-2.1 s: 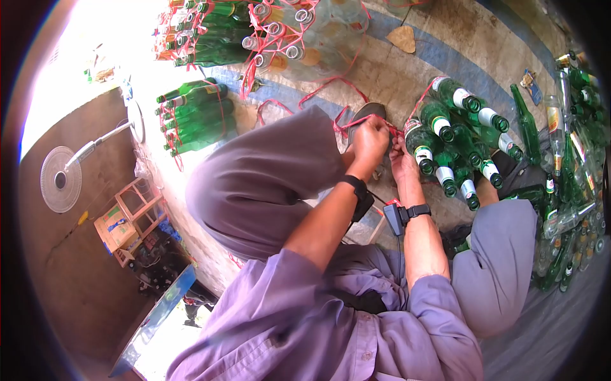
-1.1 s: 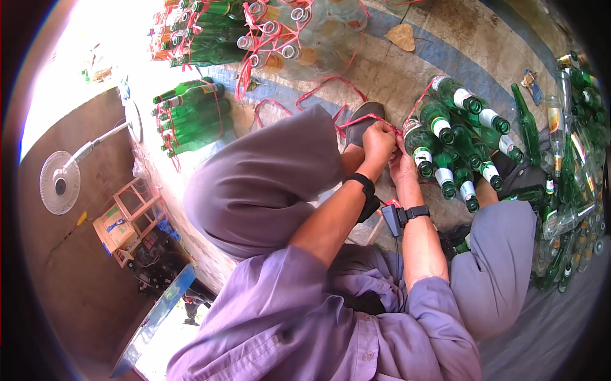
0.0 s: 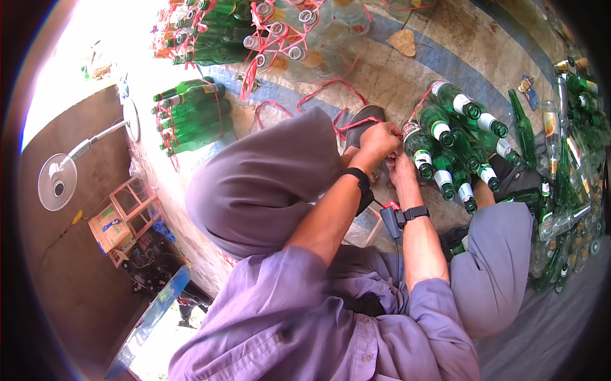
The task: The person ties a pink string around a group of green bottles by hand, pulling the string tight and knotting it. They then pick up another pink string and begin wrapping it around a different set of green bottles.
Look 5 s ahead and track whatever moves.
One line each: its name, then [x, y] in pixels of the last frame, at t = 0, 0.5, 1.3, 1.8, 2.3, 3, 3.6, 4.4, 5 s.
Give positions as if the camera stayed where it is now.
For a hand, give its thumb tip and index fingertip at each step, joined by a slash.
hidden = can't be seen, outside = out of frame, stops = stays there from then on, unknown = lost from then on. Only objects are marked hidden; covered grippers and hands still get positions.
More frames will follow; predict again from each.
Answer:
pink plastic string: [398, 132] [398, 129] [406, 122] [405, 129] [405, 128] [401, 131] [405, 127] [402, 129] [402, 137]
left hand: [395, 140]/[397, 135] [389, 124]/[393, 118] [405, 116]/[408, 116] [409, 108]/[409, 104] [404, 110]/[404, 107] [395, 120]/[396, 120] [404, 106]/[404, 105] [395, 129]/[397, 125] [393, 131]/[392, 130]
right hand: [393, 138]/[395, 141] [383, 131]/[387, 134] [385, 143]/[382, 148] [393, 156]/[393, 152] [395, 153]/[395, 156] [381, 144]/[375, 151] [401, 155]/[401, 155] [397, 154]/[392, 158] [386, 149]/[384, 151]

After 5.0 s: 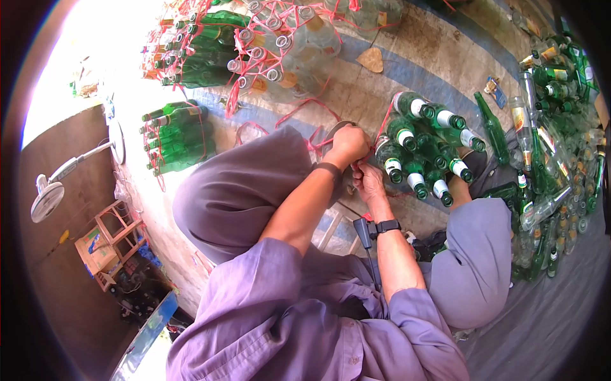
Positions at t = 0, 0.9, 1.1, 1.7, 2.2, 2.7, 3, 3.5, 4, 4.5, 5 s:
right hand: [359, 159]/[357, 162] [355, 157]/[355, 161] [366, 156]/[365, 157] [370, 153]/[370, 153] [369, 149]/[368, 149] stops

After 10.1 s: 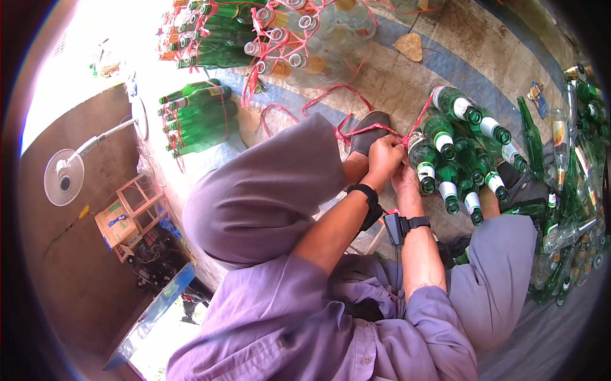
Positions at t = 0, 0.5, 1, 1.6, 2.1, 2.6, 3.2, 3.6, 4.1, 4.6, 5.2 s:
left hand: [399, 144]/[400, 145] [395, 137]/[398, 139] [397, 138]/[400, 140] [393, 123]/[394, 122] [398, 143]/[400, 139] [392, 151]/[390, 152] [396, 151]/[398, 150] [392, 131]/[394, 132] [409, 124]/[409, 121] [411, 120]/[413, 119] [409, 126]/[413, 124]
right hand: [403, 151]/[401, 144] [403, 150]/[400, 142] [402, 148]/[401, 147] [402, 151]/[404, 150] [389, 153]/[390, 155] [377, 180]/[373, 181] [406, 152]/[407, 152] [404, 149]/[401, 151] [416, 176]/[413, 172] [408, 173]/[407, 170] [401, 157]/[396, 157]

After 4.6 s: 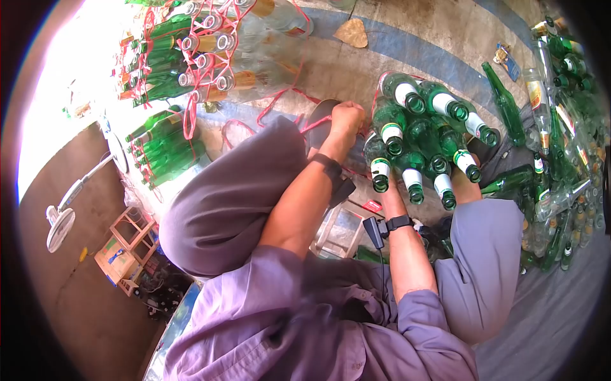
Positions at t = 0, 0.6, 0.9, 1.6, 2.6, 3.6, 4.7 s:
pink plastic string: [365, 131] [367, 128] [368, 128] [364, 127] [363, 127] [305, 126] [363, 138]
left hand: [364, 111]/[366, 110] [362, 118]/[365, 115] [365, 113]/[369, 112] [356, 122]/[360, 121] [354, 124]/[354, 124] [364, 127]/[360, 126] [356, 140]/[358, 140]
right hand: [376, 164]/[375, 161] [365, 149]/[361, 150] [357, 142]/[349, 142] [353, 148]/[348, 149] [352, 151]/[348, 156] [361, 163]/[364, 161] [363, 157]/[362, 163]

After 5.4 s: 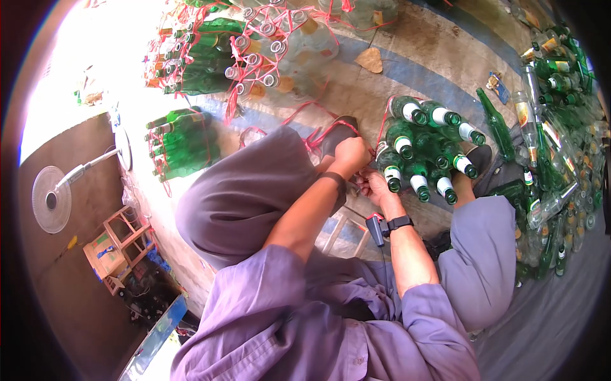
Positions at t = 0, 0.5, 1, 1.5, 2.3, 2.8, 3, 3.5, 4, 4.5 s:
right hand: [360, 169]/[358, 170] [359, 174]/[358, 177] [370, 160]/[369, 159] [372, 161]/[373, 164] [373, 163]/[374, 164] [368, 162]/[370, 162] [367, 161]/[370, 162] [370, 155]/[368, 157] stops

